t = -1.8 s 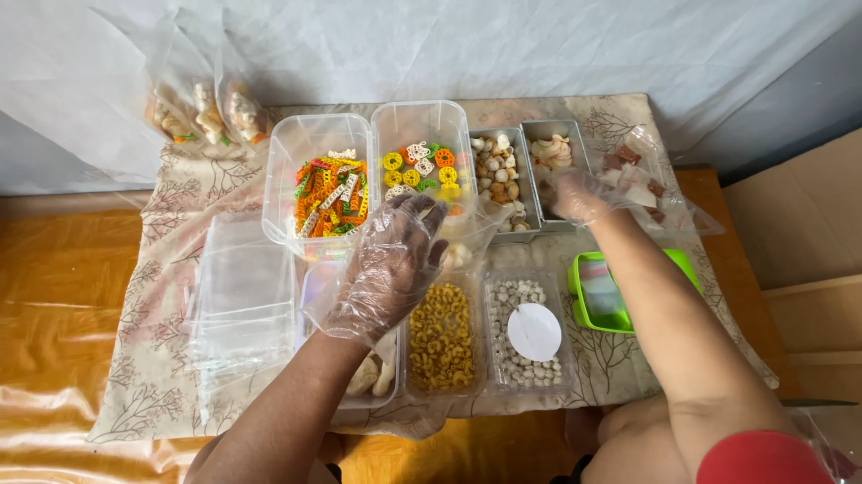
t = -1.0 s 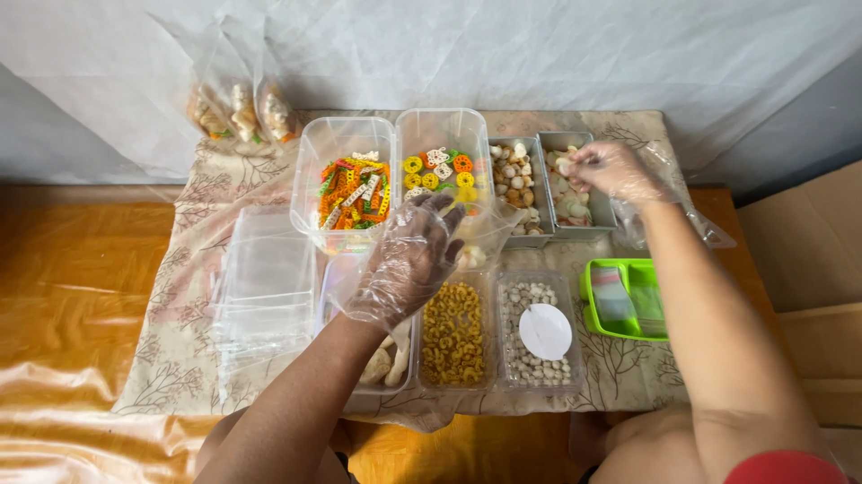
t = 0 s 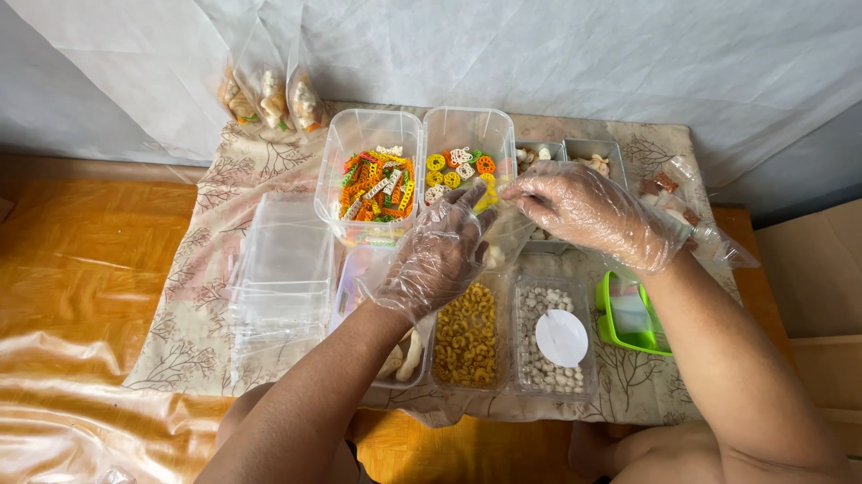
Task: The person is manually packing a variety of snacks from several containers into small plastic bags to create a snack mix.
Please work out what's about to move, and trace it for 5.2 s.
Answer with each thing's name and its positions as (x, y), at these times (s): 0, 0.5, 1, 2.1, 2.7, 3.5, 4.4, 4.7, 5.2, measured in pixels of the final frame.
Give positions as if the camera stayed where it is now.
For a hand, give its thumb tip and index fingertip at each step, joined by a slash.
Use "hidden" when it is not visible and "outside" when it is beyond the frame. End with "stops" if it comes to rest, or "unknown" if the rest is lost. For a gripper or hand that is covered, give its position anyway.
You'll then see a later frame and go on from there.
pale green-edged cracker: hidden hidden hidden hidden hidden (597, 197) (512, 200) (509, 202) hidden
right hand: (526, 205)/(515, 200) (522, 200)/(506, 186) (527, 201)/(519, 194) (536, 173)/(527, 164) (593, 217)/(587, 207) (603, 203)/(600, 191) (531, 202)/(519, 184) (527, 203)/(523, 188) (524, 207)/(520, 200)

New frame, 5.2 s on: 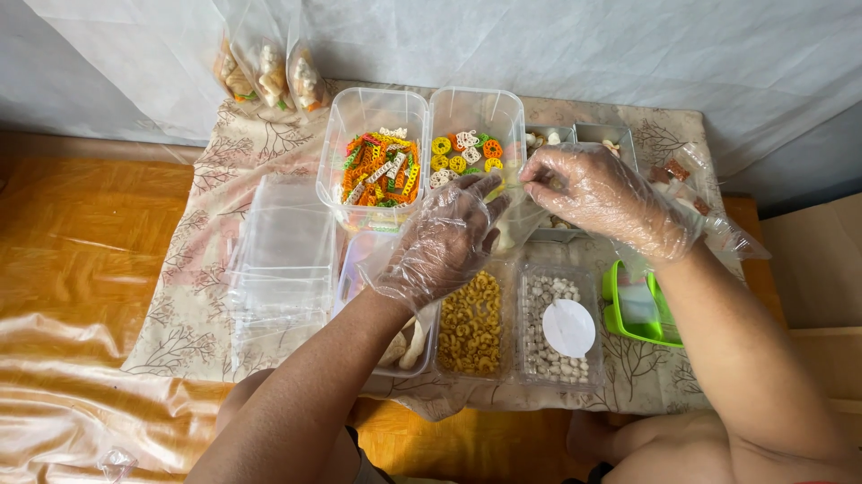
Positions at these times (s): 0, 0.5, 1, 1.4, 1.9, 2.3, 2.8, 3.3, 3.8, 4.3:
large clear zip pouch: (512, 222) (505, 227) (448, 229) (458, 239) (460, 242) (475, 238) (495, 233) (508, 234) (510, 234) (501, 215)
large oval cream cracker: hidden hidden (381, 322) (393, 324) (384, 313) (540, 189) (495, 243) (497, 246) (499, 246) (498, 233)
left hand: (502, 230)/(507, 191) (488, 227)/(503, 189) (382, 185)/(377, 154) (378, 192)/(381, 169) (397, 201)/(401, 179) (440, 223)/(452, 187) (466, 228)/(473, 188) (462, 224)/(470, 183) (466, 221)/(470, 191) (459, 205)/(461, 198)
right hand: (534, 191)/(530, 183) (534, 187)/(528, 175) (443, 281)/(436, 281) (384, 296)/(396, 304) (392, 309)/(392, 289) (553, 194)/(553, 177) (556, 193)/(553, 165) (641, 185)/(641, 172) (599, 220)/(592, 199) (563, 195)/(556, 188)

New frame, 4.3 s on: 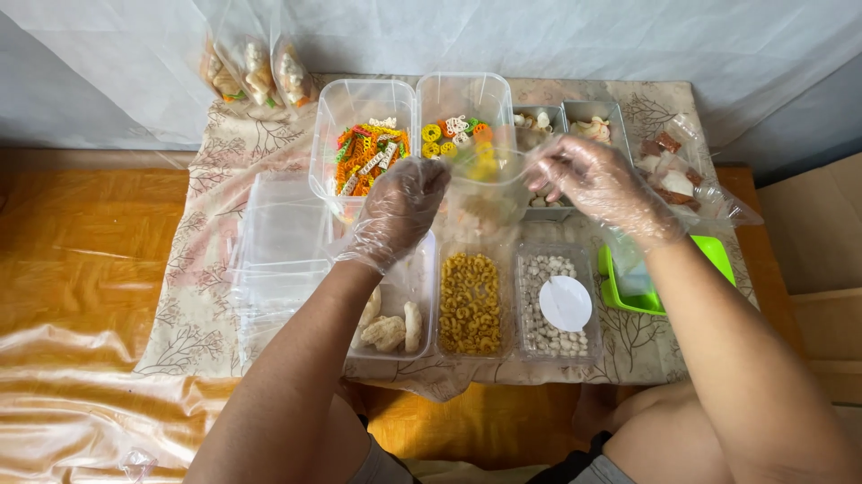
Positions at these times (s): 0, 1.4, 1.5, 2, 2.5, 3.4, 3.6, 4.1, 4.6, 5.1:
large clear zip pouch: (488, 188) (650, 131) (633, 118) (551, 86) (540, 104) (477, 186) (474, 200) (479, 201) (472, 207) (475, 209)
large oval cream cracker: (485, 206) (595, 175) (584, 159) (531, 123) (518, 133) (473, 202) (466, 219) (466, 221) stops
left hand: (445, 181)/(447, 174) (485, 204)/(510, 187) (473, 196)/(494, 175) (441, 176)/(449, 150) (435, 181)/(430, 159) (436, 182)/(440, 179) (434, 185)/(435, 189) (443, 167)/(434, 173) (441, 169)/(433, 182) (444, 174)/(436, 182)
right hand: (547, 164)/(539, 158) (671, 52)/(614, 41) (668, 58)/(605, 51) (600, 100)/(589, 74) (580, 110)/(568, 90) (522, 185)/(517, 171) (551, 192)/(523, 160) (543, 191)/(544, 181) (540, 191)/(547, 186) (517, 153)/(515, 144)

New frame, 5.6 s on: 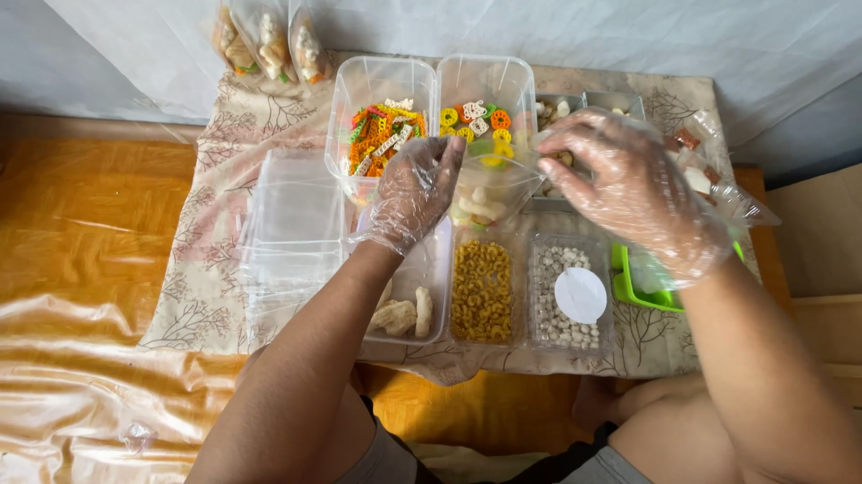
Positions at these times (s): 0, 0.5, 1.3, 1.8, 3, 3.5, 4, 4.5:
small clear zip bag with red seal: hidden hidden (684, 282) (686, 280) (716, 260) (593, 254) (550, 252) (543, 257)
left hand: (462, 140)/(456, 153) (442, 168)/(433, 158) (458, 227)/(447, 212) (457, 224)/(442, 213) (459, 231)/(445, 216) (544, 251)/(536, 243) (545, 244)/(540, 253) (529, 252)/(521, 255)
right hand: (548, 158)/(548, 149) (722, 191)/(727, 182) (694, 305)/(682, 267) (691, 300)/(683, 266) (732, 271)/(729, 265) (615, 256)/(607, 256) (561, 261)/(554, 265) (565, 253)/(563, 251)

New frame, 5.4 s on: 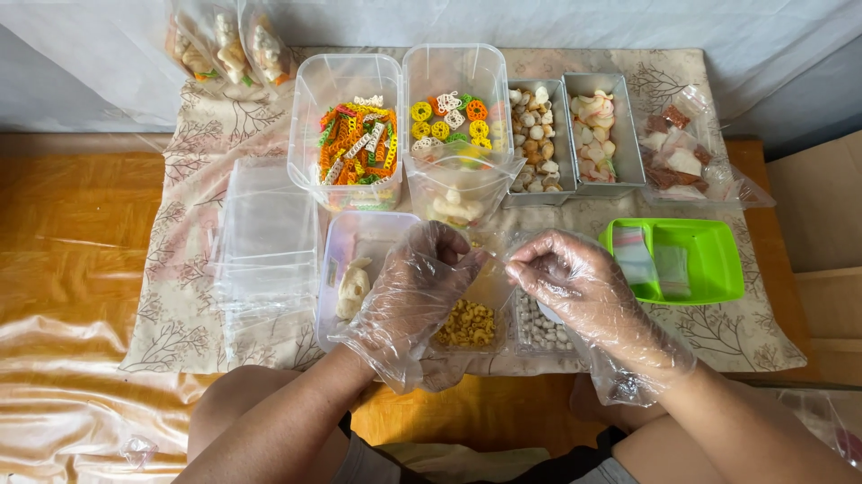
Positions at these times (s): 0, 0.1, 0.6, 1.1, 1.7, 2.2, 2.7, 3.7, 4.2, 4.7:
small clear zip bag with red seal: (494, 269) (497, 267) (496, 273) (493, 273) (491, 277) (477, 273) (477, 272) (439, 243) stops
left hand: (482, 259)/(462, 256) (482, 263)/(463, 275) (490, 273)/(489, 272) (483, 284)/(487, 281) (477, 283)/(473, 288) (486, 285)/(475, 223) (483, 287)/(475, 248) (460, 239)/(442, 221) (457, 255)/(438, 224) (445, 271)/(441, 235)
right hand: (518, 275)/(516, 264) (520, 269)/(520, 260) (505, 275)/(510, 266) (507, 278)/(500, 266) (503, 278)/(499, 275) (491, 285)/(501, 290) (484, 279)/(490, 281) (433, 329)/(442, 261) (448, 303)/(455, 259) (450, 275)/(459, 288)

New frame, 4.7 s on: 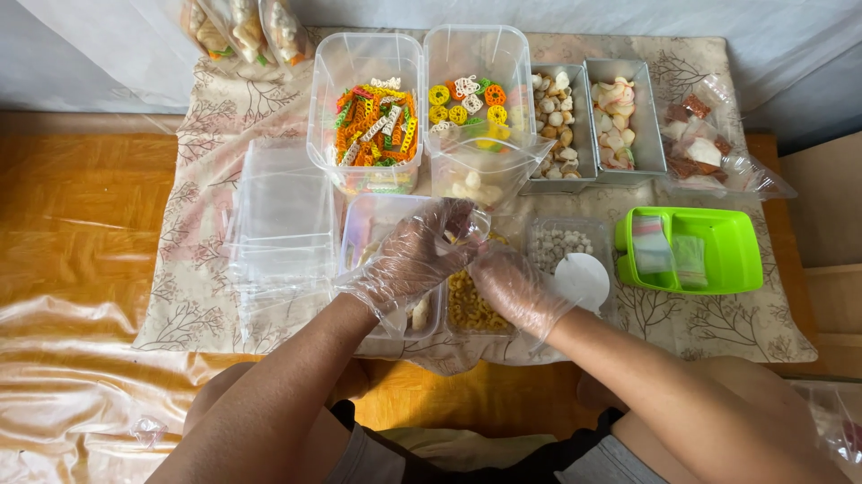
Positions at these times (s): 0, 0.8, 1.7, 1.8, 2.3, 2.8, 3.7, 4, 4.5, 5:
small clear zip bag with red seal: (469, 229) (470, 246) (481, 252) stops
handful of yellow macaroni: (483, 269) (519, 263) (516, 242) (515, 242) (523, 239) stops
left hand: (473, 251)/(469, 215) (487, 257)/(472, 228) (493, 256)/(481, 238) (491, 255)/(480, 238) (496, 257)/(482, 240) (499, 257)/(479, 242) (498, 259)/(480, 243) (499, 261)/(479, 246) stops
right hand: (470, 259)/(478, 272) (514, 249)/(506, 239) (510, 253)/(503, 235) (511, 254)/(503, 236) (512, 251)/(508, 236) (511, 244)/(509, 228) (510, 249)/(509, 232) (515, 246)/(512, 236) (523, 252)/(508, 228) (526, 249)/(508, 224)

